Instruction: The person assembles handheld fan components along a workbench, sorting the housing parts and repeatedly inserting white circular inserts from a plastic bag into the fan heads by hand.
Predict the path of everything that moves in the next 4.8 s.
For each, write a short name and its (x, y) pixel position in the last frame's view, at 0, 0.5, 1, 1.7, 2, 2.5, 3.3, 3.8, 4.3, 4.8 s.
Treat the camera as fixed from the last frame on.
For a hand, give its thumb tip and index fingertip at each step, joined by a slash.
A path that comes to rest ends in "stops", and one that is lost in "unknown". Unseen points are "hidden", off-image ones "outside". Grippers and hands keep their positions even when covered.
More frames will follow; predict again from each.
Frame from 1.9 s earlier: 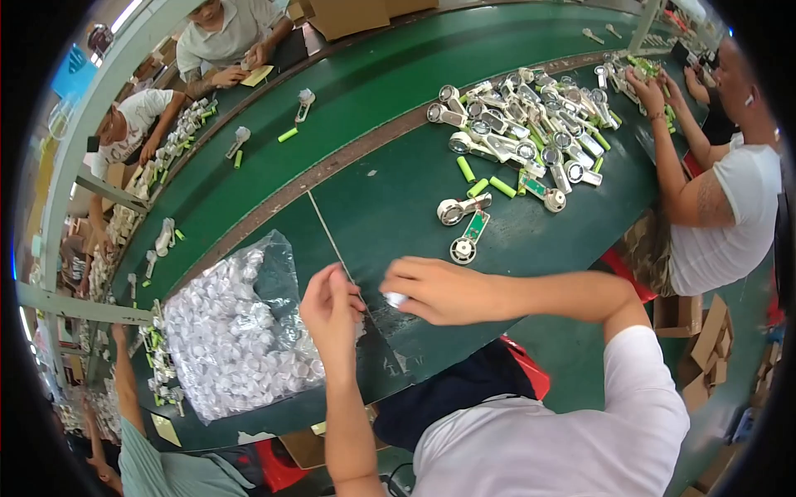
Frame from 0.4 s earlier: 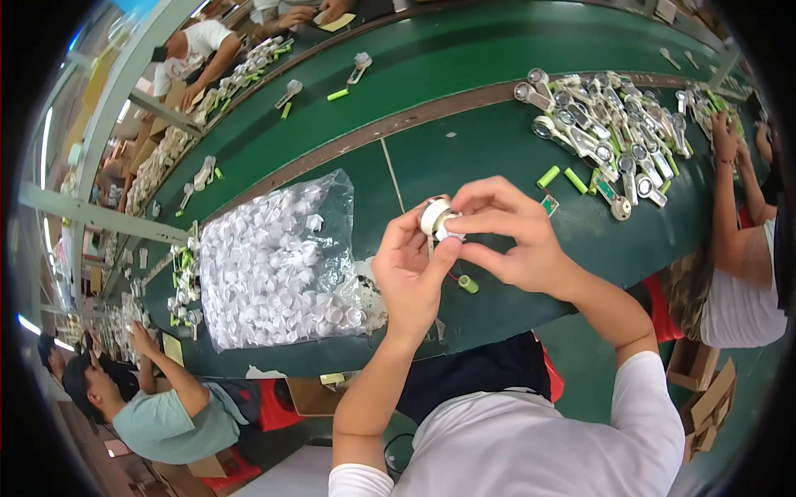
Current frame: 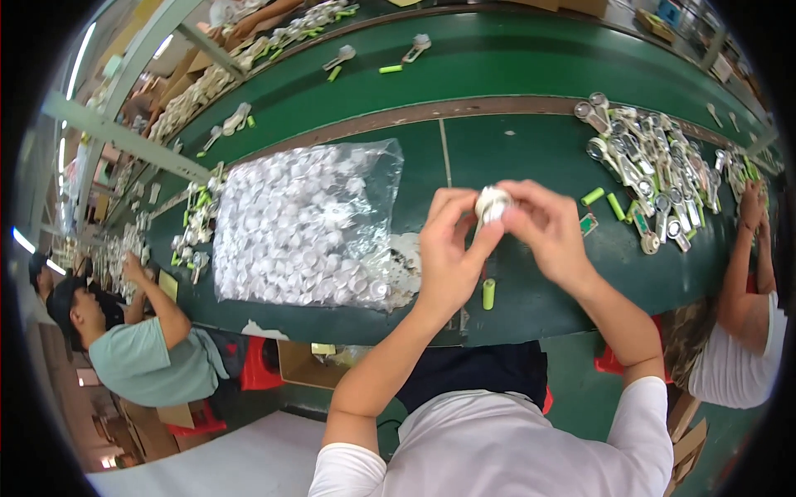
white handheld fan with green battery: (491, 206) (443, 45) stops
white handheld fan with green battery: (586, 225) (586, 225) (601, 222) (453, 221) (449, 219) (431, 220) (422, 111) (406, 59) stops
pile of fan housings with green batteries: (647, 162) (647, 162) (647, 162) (647, 162) (647, 162) (647, 162) (647, 162) (640, 170) (618, 196) (559, 205)
white circular fan insert: hidden hidden hidden (480, 187) (481, 198) (480, 212) (469, 83) hidden hidden hidden
left hand: (498, 221)/(483, 195) (544, 283)/(532, 245) (564, 267)/(564, 248) (448, 216)/(431, 194) (435, 206)/(439, 194) (461, 216)/(451, 200) (468, 82)/(465, 81) (622, 89)/(621, 90) (623, 150)/(630, 139) (497, 148)/(496, 110)
right hand: (500, 210)/(492, 183) (369, 203)/(351, 182) (391, 183)/(398, 179) (488, 207)/(476, 178) (487, 218)/(479, 189) (480, 228)/(470, 197) (650, 144)/(658, 132) (690, 167)/(694, 154) (656, 175)/(655, 163) (614, 142)/(615, 125)

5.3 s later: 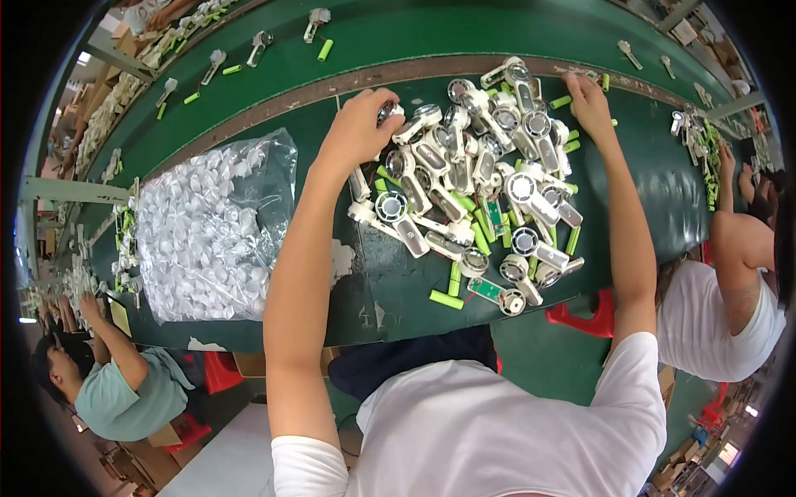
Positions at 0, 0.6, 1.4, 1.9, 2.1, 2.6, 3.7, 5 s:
white handheld fan with green battery: (391, 114) (247, 158) (326, 210) (329, 213) (324, 209) (316, 215) (308, 223) (324, 216)
white handheld fan with green battery: hidden (568, 100) (579, 93) (556, 124) (576, 99) (598, 106) stops
white handheld fan with green battery: hidden hidden (556, 148) (556, 148) (556, 148) (556, 148) (555, 145) (579, 130)
left hand: (394, 123)/(390, 99) (229, 156)/(209, 128) (321, 192)/(314, 181) (328, 197)/(320, 185) (330, 202)/(323, 190) (320, 204)/(313, 192) (310, 202)/(307, 191) (490, 229)/(498, 196)
right hand: (566, 75)/(563, 78) (590, 106)/(569, 82) (599, 112)/(592, 104) (594, 143)/(577, 135) (605, 120)/(596, 113) (586, 137)/(591, 118) (559, 166)/(564, 164) (561, 226)/(567, 191)

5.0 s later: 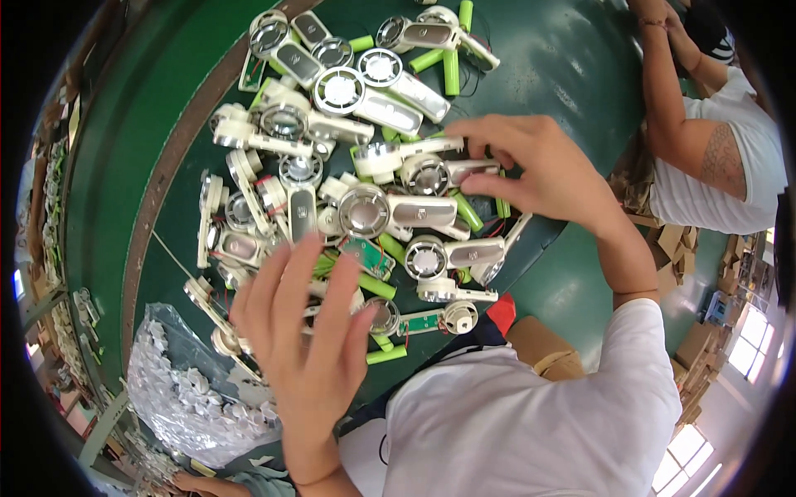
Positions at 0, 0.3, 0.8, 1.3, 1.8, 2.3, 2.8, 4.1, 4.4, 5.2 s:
white handheld fan with green battery: (394, 210) (396, 238) (381, 264) (373, 224) (354, 192) (403, 109) stops
white handheld fan with green battery: (449, 175) (433, 192) (436, 195) (440, 184) (450, 183) (450, 183) (450, 183) (450, 183) (450, 183) hidden
white handheld fan with green battery: (453, 255) (453, 255) (453, 255) (453, 255) (453, 255) (453, 255) (453, 255) (458, 252) (458, 251) (438, 135)
left hand: (359, 302)/(335, 259) (351, 250)/(373, 212) (335, 284)/(369, 238) (340, 240)/(355, 184) (338, 203)/(353, 141) (417, 308)/(414, 288) (358, 292)/(345, 267) (342, 222)/(343, 175) (340, 214)/(339, 169) (310, 286)/(295, 240)
right hand: (473, 183)/(451, 133) (471, 204)/(446, 167) (461, 192)/(440, 164) (487, 245)/(480, 201) (493, 285)/(482, 239) (508, 254)/(497, 203) (502, 239)/(505, 190) (485, 263)/(474, 239) (490, 255)/(479, 229) (488, 159)/(474, 125)

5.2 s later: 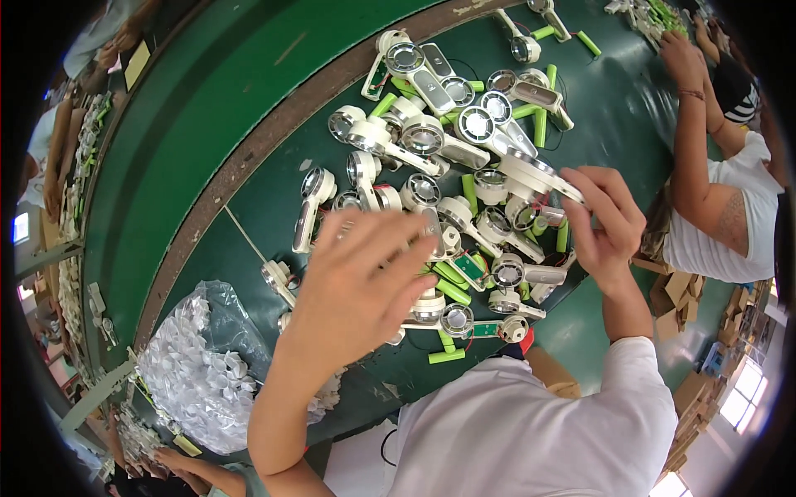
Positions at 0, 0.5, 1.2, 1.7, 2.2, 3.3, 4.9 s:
white handheld fan with green battery: (537, 176) (508, 213) (494, 252) (525, 278) stops
left hand: (423, 275)/(429, 232) (369, 173)/(380, 138) (402, 163)/(397, 113) (430, 170)/(432, 136) (411, 134)/(416, 103) (399, 133)/(385, 100) (412, 346)/(409, 335)
right hand: (565, 200)/(564, 175) (547, 228)/(545, 205) (517, 239)/(521, 211) (515, 175)/(504, 148) (501, 216)/(495, 191) (514, 246)/(513, 196) (538, 309)/(537, 306)

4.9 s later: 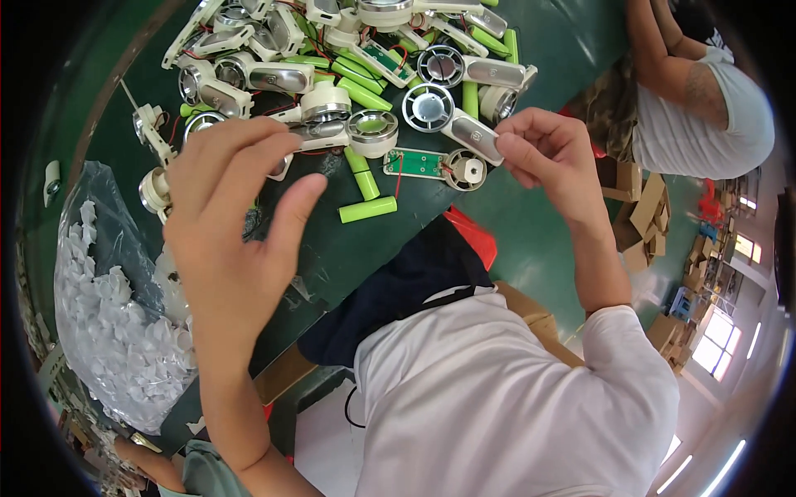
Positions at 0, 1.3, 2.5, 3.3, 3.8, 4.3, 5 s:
white handheld fan with green battery: hidden hidden (711, 231) (722, 434) hidden (178, 479) (186, 466)
left hand: (302, 181)/(287, 142) (425, 208)/(425, 164) (419, 225)/(410, 204) (407, 250)/(398, 222) (375, 284)/(321, 218) (261, 372)/(206, 335) (209, 378)/(192, 336)
right hand: (499, 142)/(496, 143) (484, 183)/(486, 143) (449, 150)/(429, 128) (422, 173)/(404, 153) (359, 225)/(351, 199) (203, 288)/(183, 287) (253, 312)/(239, 274)

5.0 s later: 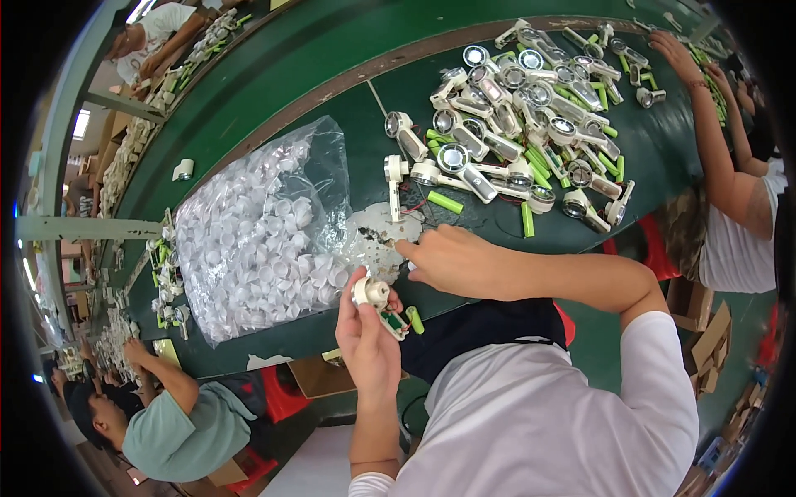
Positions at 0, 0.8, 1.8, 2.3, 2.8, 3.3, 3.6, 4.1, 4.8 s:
white handheld fan with green battery: (396, 183) (396, 183) (381, 194) (362, 236) (385, 225) (378, 234) (381, 239) (374, 38) (361, 12)
white handheld fan with green battery: (379, 303) (408, 237) outside stops
white handheld fan with green battery: (405, 135) (405, 135) (405, 135) (405, 135) (405, 135) (405, 135) (405, 135) (405, 135) (405, 218)
white circular fan insert: hidden hidden hidden (335, 168) (375, 217) (375, 235) (372, 249) (381, 28) (369, 4)
left hand: (362, 302)/(358, 272) (416, 268)/(394, 246) (392, 198)/(380, 198) (355, 230)/(359, 214) (381, 215)/(386, 197) (409, 225)/(391, 206) (418, 237)/(402, 220) (419, 172)/(384, 154) (410, 226)/(381, 203)
right hand: (411, 281)/(414, 252) (434, 277)/(406, 247) (330, 157)/(312, 145) (355, 160)/(347, 162) (413, 193)/(392, 191) (420, 217)/(389, 198) (418, 227)/(400, 211) (382, 80)/(381, 79) (339, 179)/(359, 172)

